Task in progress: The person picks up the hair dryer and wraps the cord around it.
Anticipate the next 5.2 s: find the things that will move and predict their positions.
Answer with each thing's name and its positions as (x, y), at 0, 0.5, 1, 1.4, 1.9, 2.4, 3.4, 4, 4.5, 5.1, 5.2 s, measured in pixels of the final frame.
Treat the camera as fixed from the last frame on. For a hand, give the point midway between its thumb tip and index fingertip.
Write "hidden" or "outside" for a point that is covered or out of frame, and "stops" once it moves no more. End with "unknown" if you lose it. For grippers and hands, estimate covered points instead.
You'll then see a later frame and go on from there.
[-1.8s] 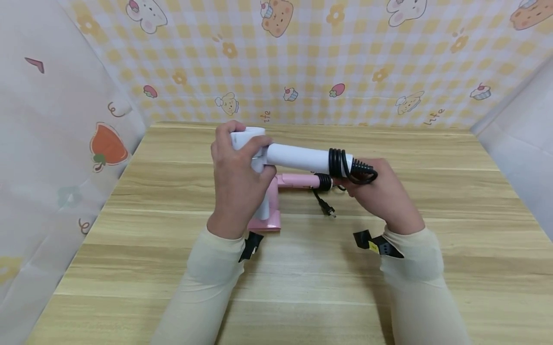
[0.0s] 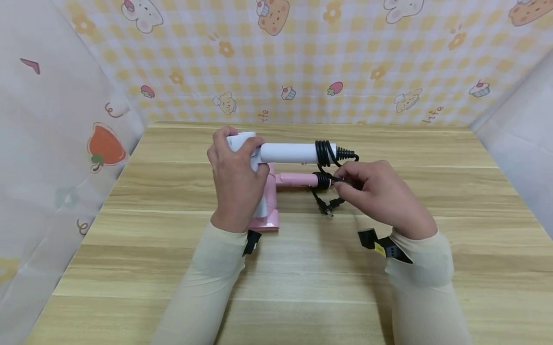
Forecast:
white hair dryer with black cord: (274, 152) (275, 153) (284, 158) (287, 161) (290, 164) (292, 166) (282, 157) (271, 151) (268, 149) (275, 154) (278, 157)
left hand: (260, 152) (260, 153) (269, 156) (272, 158) (277, 161) (280, 163) (269, 157) (259, 151) (255, 150) (260, 153) (263, 155)
right hand: (333, 188) (333, 181) (339, 170) (344, 159) (348, 156) (348, 159) (336, 180) (317, 181) (320, 197) (325, 185) (326, 183)

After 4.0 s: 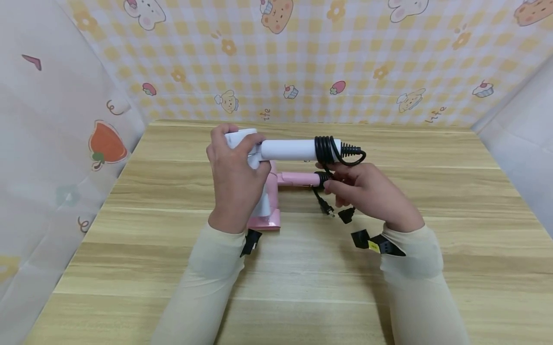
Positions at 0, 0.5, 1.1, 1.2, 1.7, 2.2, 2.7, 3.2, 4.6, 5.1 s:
white hair dryer with black cord: (274, 149) (271, 148) (277, 153) (281, 156) (287, 160) (289, 162) (290, 162) (293, 165) (283, 156) (275, 150)
left hand: (262, 150) (258, 149) (262, 152) (265, 154) (272, 158) (274, 159) (275, 160) (279, 162) (273, 156) (265, 153)
right hand: (320, 181) (323, 196) (328, 184) (329, 183) (335, 175) (342, 170) (347, 164) (347, 160) (328, 174) (318, 170)

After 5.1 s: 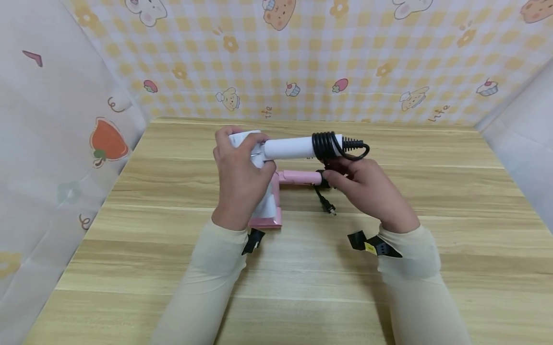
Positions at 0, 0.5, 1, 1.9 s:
white hair dryer with black cord: (276, 149) (279, 150) (292, 152) (317, 197)
left hand: (267, 151) (268, 152) (276, 153) (305, 199)
right hand: (320, 169) (316, 175) (327, 174) (347, 221)

